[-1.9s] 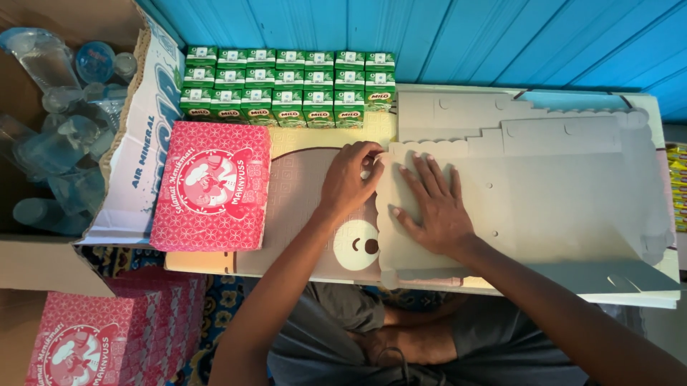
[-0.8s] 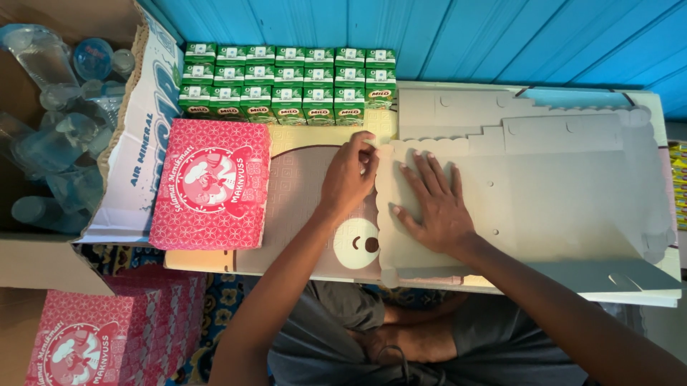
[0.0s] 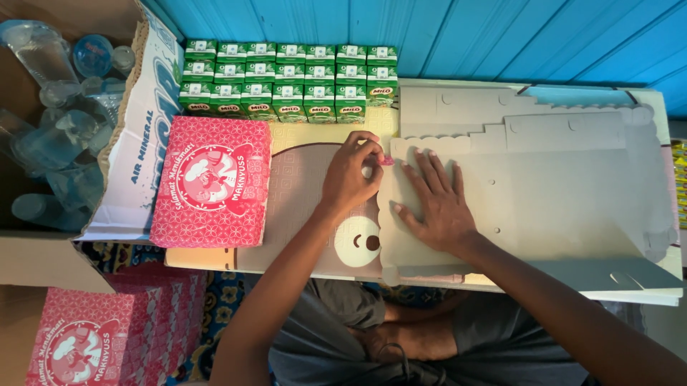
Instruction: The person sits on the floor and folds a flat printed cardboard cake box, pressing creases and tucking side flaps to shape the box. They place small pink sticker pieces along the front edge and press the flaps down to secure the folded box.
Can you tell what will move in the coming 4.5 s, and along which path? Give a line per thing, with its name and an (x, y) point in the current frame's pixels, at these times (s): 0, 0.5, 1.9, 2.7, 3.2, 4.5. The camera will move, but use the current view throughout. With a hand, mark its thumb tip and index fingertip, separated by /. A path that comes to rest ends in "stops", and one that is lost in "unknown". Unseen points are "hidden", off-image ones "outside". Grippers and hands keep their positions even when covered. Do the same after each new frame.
left hand: (379, 169)/(379, 163) (373, 154)/(372, 141) (388, 168)/(378, 148) unknown

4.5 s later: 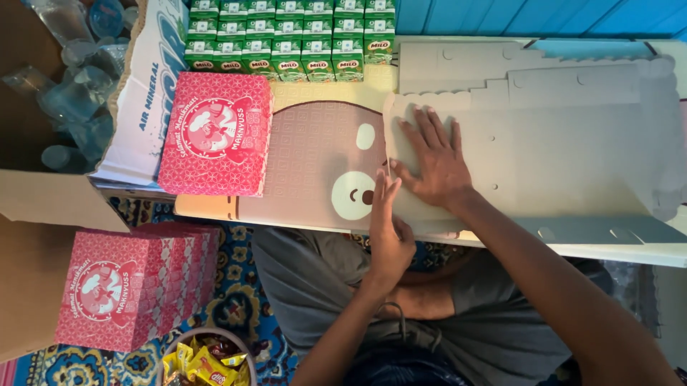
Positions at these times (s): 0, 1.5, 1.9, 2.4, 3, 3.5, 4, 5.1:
left hand: (400, 217)/(397, 175) (394, 218)/(392, 176) (404, 205)/(387, 163) (398, 189)/(394, 130) (411, 168)/(390, 117) (408, 151)/(380, 107) (415, 151)/(390, 107) (416, 168)/(391, 125)
right hand: (391, 164)/(401, 122) (395, 137)/(390, 108) (395, 139)/(391, 107) (396, 140)/(392, 105) (394, 142)/(389, 106) (393, 142)/(388, 104) (395, 146)/(393, 108) (398, 145)/(396, 110)

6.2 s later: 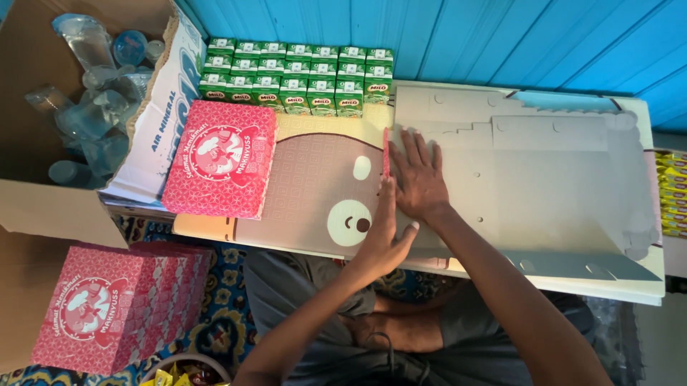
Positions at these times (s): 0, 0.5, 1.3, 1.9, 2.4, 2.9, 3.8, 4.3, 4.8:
left hand: (415, 225)/(392, 178) (408, 239)/(381, 191) (406, 254)/(376, 203) (416, 260)/(384, 207) (386, 256)/(372, 211) (387, 252)/(371, 210) (383, 254)/(381, 227) (385, 242)/(383, 218) (385, 234)/(384, 211)
right hand: (390, 177)/(389, 145) (390, 177)/(387, 143) (388, 203)/(391, 164) (383, 208)/(388, 165) (387, 209)/(389, 165) (387, 209)/(389, 166) (385, 239)/(385, 170) (387, 229)/(387, 172) (391, 232)/(387, 173)

